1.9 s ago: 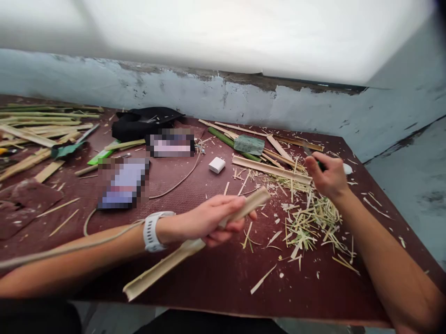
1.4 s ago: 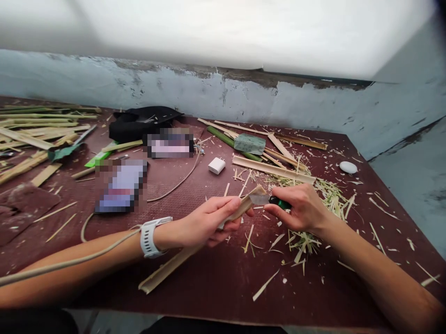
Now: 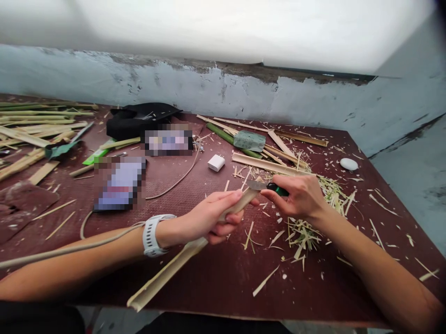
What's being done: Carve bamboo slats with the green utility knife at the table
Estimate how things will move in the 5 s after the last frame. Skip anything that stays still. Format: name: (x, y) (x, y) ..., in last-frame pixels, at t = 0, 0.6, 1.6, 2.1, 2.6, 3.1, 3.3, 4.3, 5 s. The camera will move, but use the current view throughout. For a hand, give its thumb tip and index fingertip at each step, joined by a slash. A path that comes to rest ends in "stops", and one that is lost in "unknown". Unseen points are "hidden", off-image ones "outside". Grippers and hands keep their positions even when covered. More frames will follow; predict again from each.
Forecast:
split bamboo slat with green skin: (199, 242) (199, 252) (199, 251) (205, 245) (204, 247) (205, 251) (207, 251) (206, 257) (200, 257)
green utility knife: (273, 188) (318, 159) (270, 189) (286, 180) (275, 193) (309, 158) (292, 179) (284, 190) (285, 189)
left hand: (246, 194)/(259, 205) (250, 209)/(262, 222) (244, 192)/(258, 202) (242, 196)/(254, 201) (246, 197)/(254, 211) (246, 201)/(261, 210) (248, 205)/(263, 215) (254, 218)/(253, 219) (247, 205)/(249, 217)
right hand: (261, 194)/(283, 197) (301, 158)/(311, 174) (257, 192)/(276, 198) (274, 181)/(287, 193) (260, 198)/(280, 204) (303, 151)/(309, 172) (286, 168)/(285, 187) (269, 208)/(262, 199) (269, 199)/(258, 192)

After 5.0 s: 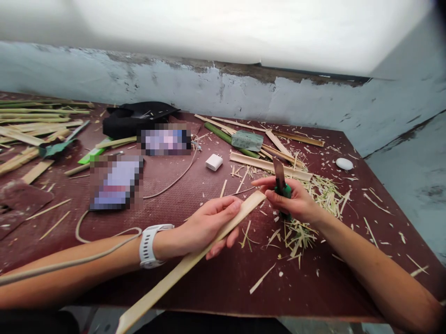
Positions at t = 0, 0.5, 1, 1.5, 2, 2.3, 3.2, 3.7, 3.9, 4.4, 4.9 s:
split bamboo slat with green skin: (197, 254) (219, 237) (216, 236) (217, 240) (210, 242) (208, 235) (216, 222) (207, 231) (206, 229) (208, 240) (216, 235)
green utility knife: (282, 187) (287, 182) (274, 187) (321, 152) (273, 190) (275, 191) (284, 183) (275, 190) (275, 182) (299, 162) (288, 180)
left hand: (244, 203)/(246, 216) (249, 214)/(258, 216) (244, 209)/(251, 189) (247, 219)/(256, 199) (241, 204)/(243, 184) (241, 207)/(244, 182) (242, 209)/(244, 184) (241, 205)/(255, 190) (243, 192)/(252, 179) (244, 205)/(253, 189) (245, 206)/(256, 193)
right hand: (266, 197)/(255, 191) (267, 184)/(267, 186) (262, 189)/(276, 193) (302, 150)/(305, 169) (263, 193)/(272, 196) (262, 195)/(281, 199) (271, 183)/(288, 195) (263, 195)/(282, 202) (260, 186)/(277, 192) (300, 152)/(302, 174) (268, 182)/(269, 187)

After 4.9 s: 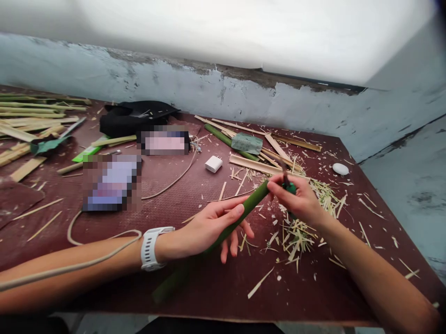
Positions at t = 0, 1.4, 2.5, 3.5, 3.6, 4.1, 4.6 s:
split bamboo slat with green skin: (216, 238) (240, 233) (220, 245) (233, 216) (234, 216) (242, 214) (244, 210)
green utility knife: (288, 185) (282, 219) (297, 185) (304, 174) (305, 174) (307, 176) (310, 173)
left hand: (246, 210)/(256, 196) (231, 185)/(235, 188) (248, 213)/(261, 222) (242, 201)/(244, 235) (242, 202)/(245, 237) (247, 211)/(245, 228) (247, 205)/(243, 226)
right hand: (269, 186)/(269, 191) (267, 238)/(276, 237) (270, 185)/(269, 180) (285, 170)/(283, 165) (285, 172)/(282, 165) (286, 177)/(286, 169) (288, 171)/(289, 163)

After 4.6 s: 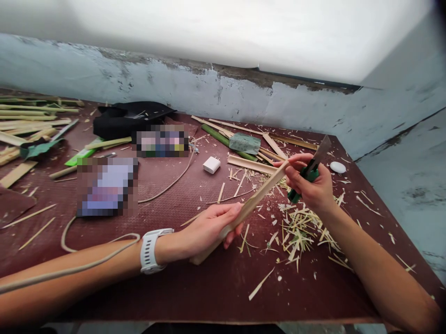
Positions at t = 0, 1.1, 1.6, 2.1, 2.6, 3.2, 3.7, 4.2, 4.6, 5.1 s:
split bamboo slat with green skin: (244, 212) (235, 211) (238, 223) (234, 227) (234, 220) (234, 224) (234, 226) (231, 225) (233, 225) (235, 227)
green utility knife: (309, 173) (279, 183) (265, 212) (258, 224) (259, 211) (264, 212) (265, 210) (292, 186) (267, 211) (265, 215)
left hand: (246, 206)/(242, 227) (240, 204)/(241, 221) (252, 229)/(259, 220) (255, 241)/(250, 237) (250, 221)/(249, 226) (252, 225)/(253, 229) (250, 228)/(254, 227) (251, 225)/(256, 221) (253, 226)/(259, 221) (253, 229)/(258, 228)
right hand: (287, 171)/(287, 163) (269, 184)/(272, 188) (258, 217)/(258, 217) (249, 232)/(253, 232) (253, 214)/(261, 218) (254, 217)/(263, 222) (254, 215)/(264, 221) (285, 186)/(291, 201) (256, 214)/(265, 218) (257, 217)/(267, 223)

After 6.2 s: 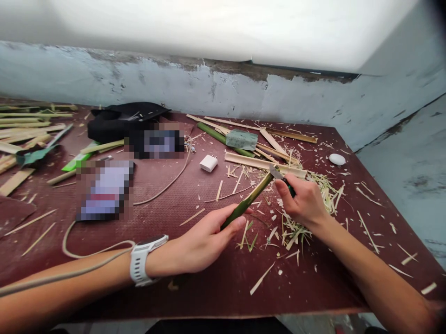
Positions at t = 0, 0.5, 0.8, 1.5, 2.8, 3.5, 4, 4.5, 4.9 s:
green utility knife: (286, 183) (285, 184) (282, 189) (276, 192) (270, 199) (279, 190) (282, 185) (276, 200) (282, 187)
left hand: (249, 221)/(255, 218) (250, 221)/(256, 216) (250, 224)/(256, 221) (249, 221)/(255, 215) (246, 218)/(253, 217) (251, 220)/(248, 226) (249, 219)/(249, 223) (251, 225)/(249, 232) (250, 220)/(248, 228)
right hand: (275, 184)/(287, 196) (273, 186)/(285, 196) (271, 189)/(285, 200) (266, 195)/(277, 203) (263, 199)/(272, 206) (267, 194)/(276, 204) (267, 191)/(277, 202) (267, 198)/(278, 208) (269, 193)/(280, 202)

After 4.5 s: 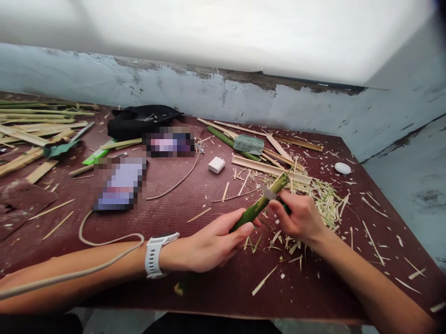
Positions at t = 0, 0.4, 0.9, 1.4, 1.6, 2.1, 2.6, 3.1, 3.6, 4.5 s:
split bamboo slat with green skin: (236, 228) (232, 224) (231, 219) (236, 220) (234, 219) (233, 215) (230, 218) (235, 218) (231, 208) (238, 222)
green utility knife: (281, 202) (287, 191) (292, 184) (281, 197) (290, 187) (289, 185) (301, 177) (269, 207) (288, 183) (281, 189)
left hand: (257, 224)/(255, 231) (257, 219)/(254, 227) (254, 219)/(256, 225) (253, 216)/(251, 229) (251, 211)/(251, 227) (252, 206)/(256, 214) (248, 205)/(261, 208) (247, 205)/(254, 221) (239, 192)/(242, 177) (161, 144)/(141, 134)
right hand: (273, 200)/(283, 211) (274, 195)/(284, 205) (288, 180)/(295, 193) (271, 197)/(282, 207) (280, 189)/(292, 200) (278, 184)/(288, 196) (294, 177)/(297, 193) (261, 208)/(272, 214) (278, 184)/(288, 195) (271, 189)/(282, 197)

